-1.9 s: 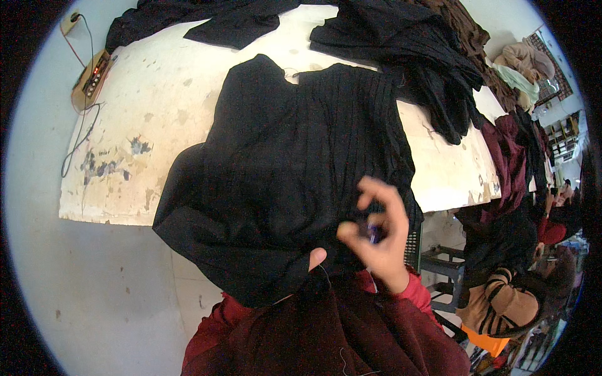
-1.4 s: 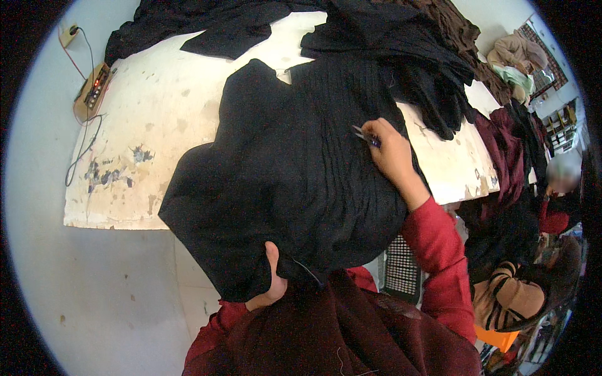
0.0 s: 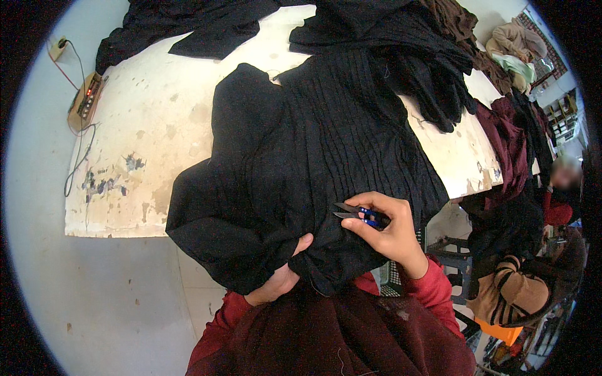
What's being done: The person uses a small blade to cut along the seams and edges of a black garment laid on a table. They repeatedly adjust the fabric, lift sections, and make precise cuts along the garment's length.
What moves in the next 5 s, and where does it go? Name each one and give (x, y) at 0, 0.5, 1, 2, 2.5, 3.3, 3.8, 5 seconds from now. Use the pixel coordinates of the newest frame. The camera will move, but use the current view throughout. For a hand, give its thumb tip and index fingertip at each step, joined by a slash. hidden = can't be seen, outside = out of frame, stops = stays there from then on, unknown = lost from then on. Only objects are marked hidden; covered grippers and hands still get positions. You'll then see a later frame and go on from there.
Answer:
blue thread snips: (362, 215) (358, 214) (358, 215) (365, 217) (362, 215) (347, 209) (348, 222) (350, 217)
left hand: (310, 235)/(319, 222) (318, 242)/(321, 221) (318, 248)/(309, 219) (314, 252)/(291, 215) (316, 250)/(287, 211) (307, 248)/(280, 213) (330, 256)/(313, 217) (317, 243)/(304, 214)
right hand: (346, 222)/(350, 205) (343, 221)/(346, 207) (330, 222)/(332, 224) (348, 222)/(354, 210) (348, 223)/(356, 209) (336, 221)/(339, 206) (320, 227)/(328, 223) (336, 225)/(338, 208)

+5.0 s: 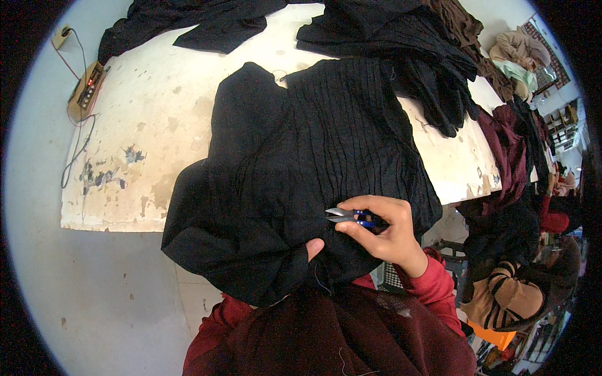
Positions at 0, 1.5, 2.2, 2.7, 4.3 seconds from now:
black pleated garment: (301, 179) (316, 171) (316, 172) (319, 168) (321, 171)
blue thread snips: (354, 217) (368, 187) (370, 189) (375, 189) (376, 199)
left hand: (318, 242)/(306, 213) (159, 106)/(146, 87) (255, 164)/(253, 130) (273, 177)/(274, 171) (242, 122)/(246, 117)
right hand: (339, 225)/(342, 208) (350, 196)/(349, 175) (356, 202)/(353, 183) (358, 202)/(355, 184) (358, 211)/(355, 194)

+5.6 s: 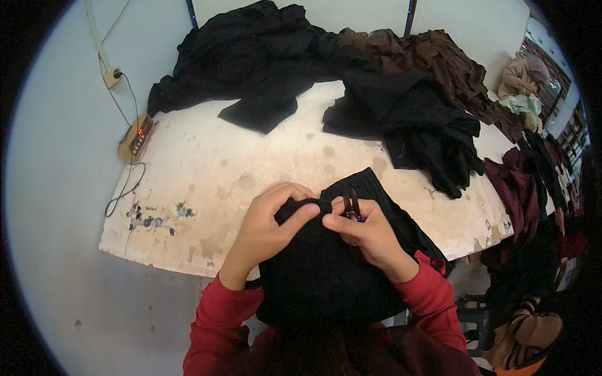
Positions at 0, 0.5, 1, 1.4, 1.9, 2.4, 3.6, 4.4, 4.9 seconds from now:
black pleated garment: (334, 258) (329, 267) (331, 272) (330, 274) (337, 286) (360, 304) (345, 280) (334, 270) (330, 270)
blue thread snips: (352, 207) (354, 239) (349, 235) (352, 242) (359, 245) (386, 267) (405, 230) (367, 232) (350, 245)
left hand: (309, 202)/(301, 197) (310, 205)/(309, 220) (310, 208)/(310, 224) (309, 210)/(308, 227) (317, 223)/(316, 241) (342, 248)/(337, 263) (304, 231)/(309, 248) (305, 223)/(310, 238) (309, 227)/(314, 233)
right hand: (326, 220)/(322, 214) (342, 248)/(347, 227) (341, 246)/(341, 227) (343, 250)/(346, 235) (344, 249)/(352, 232) (367, 273)/(375, 255) (376, 221)/(384, 199) (335, 242)/(343, 213) (331, 238)/(330, 228)

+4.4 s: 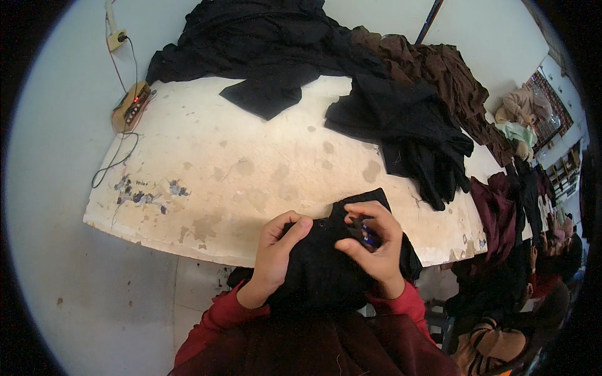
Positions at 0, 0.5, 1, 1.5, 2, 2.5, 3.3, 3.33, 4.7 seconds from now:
blue thread snips: (365, 234) (346, 244) (385, 222) (374, 230) (365, 236) (348, 242) (350, 226) (348, 226) (369, 222)
left hand: (307, 217)/(310, 233) (311, 223)/(314, 228) (307, 219)/(307, 224) (304, 204)/(307, 215) (311, 200)/(316, 215) (310, 202)/(316, 216) (308, 206)/(317, 220) (308, 206)/(317, 220) (291, 235)/(293, 230)
right hand: (334, 240)/(345, 213) (329, 234)/(330, 226) (345, 229)/(358, 203) (348, 240)/(354, 212) (347, 250)/(349, 223) (342, 249)/(346, 235) (341, 240)/(346, 222) (342, 241)/(346, 222) (348, 222)/(357, 195)

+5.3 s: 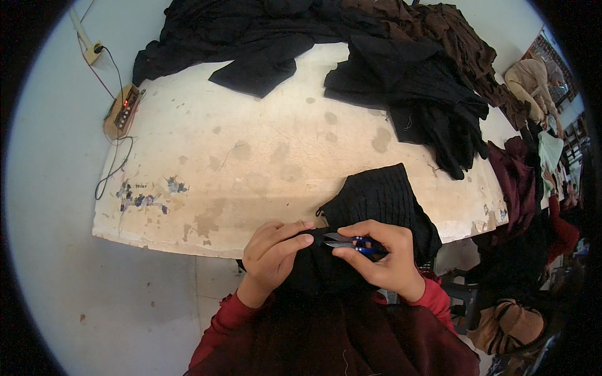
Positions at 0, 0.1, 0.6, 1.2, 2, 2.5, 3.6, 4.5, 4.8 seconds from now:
black pleated garment: (348, 246) (347, 252) (348, 246) (346, 259) (344, 246) (343, 260) (346, 257) (387, 180) (345, 102)
blue thread snips: (351, 243) (352, 241) (388, 193) (351, 238) (373, 237) (359, 253) (363, 227) (440, 51) (435, 92)
left hand: (297, 233)/(305, 236) (297, 233)/(305, 236) (305, 240)/(305, 244) (312, 249)/(313, 249) (312, 245)/(317, 248) (315, 243)/(309, 251) (320, 250)/(317, 258) (351, 97)/(337, 60) unknown
right hand: (337, 251)/(342, 233) (336, 247)/(342, 229) (354, 195)/(357, 187) (341, 249)/(346, 229) (342, 245)/(340, 214) (344, 248)/(334, 230) (343, 240)/(346, 223) (419, 50)/(413, 27) unknown

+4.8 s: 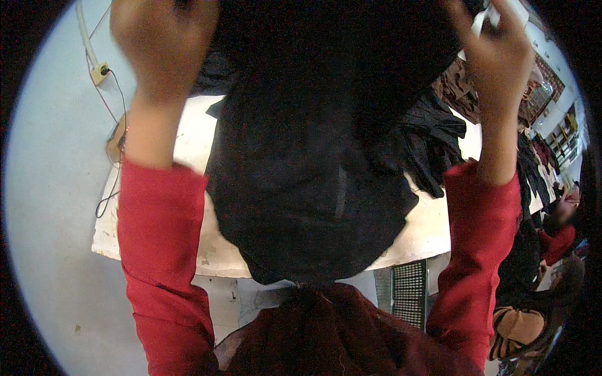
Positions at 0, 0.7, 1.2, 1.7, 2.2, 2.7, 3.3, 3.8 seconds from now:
black pleated garment: (315, 141) (298, 201) (291, 199) (288, 197) (287, 210) (284, 214) (287, 217) (298, 214)
blue thread snips: (394, 122) (378, 208) (363, 210) (358, 226) (358, 254) (355, 272) (336, 273) (343, 268)
left hand: outside (308, 228)/(310, 218) (311, 232)/(306, 228) (281, 234)/(291, 218) (290, 242)/(296, 240) (301, 258)/(298, 246) (310, 264)/(304, 263) (290, 205)/(302, 193)
right hand: outside (348, 217)/(341, 188) (324, 215)/(320, 191) (329, 214)/(333, 215) (319, 260)/(327, 243) (315, 282)/(315, 275) (309, 262)/(321, 248) (320, 260)/(325, 258)

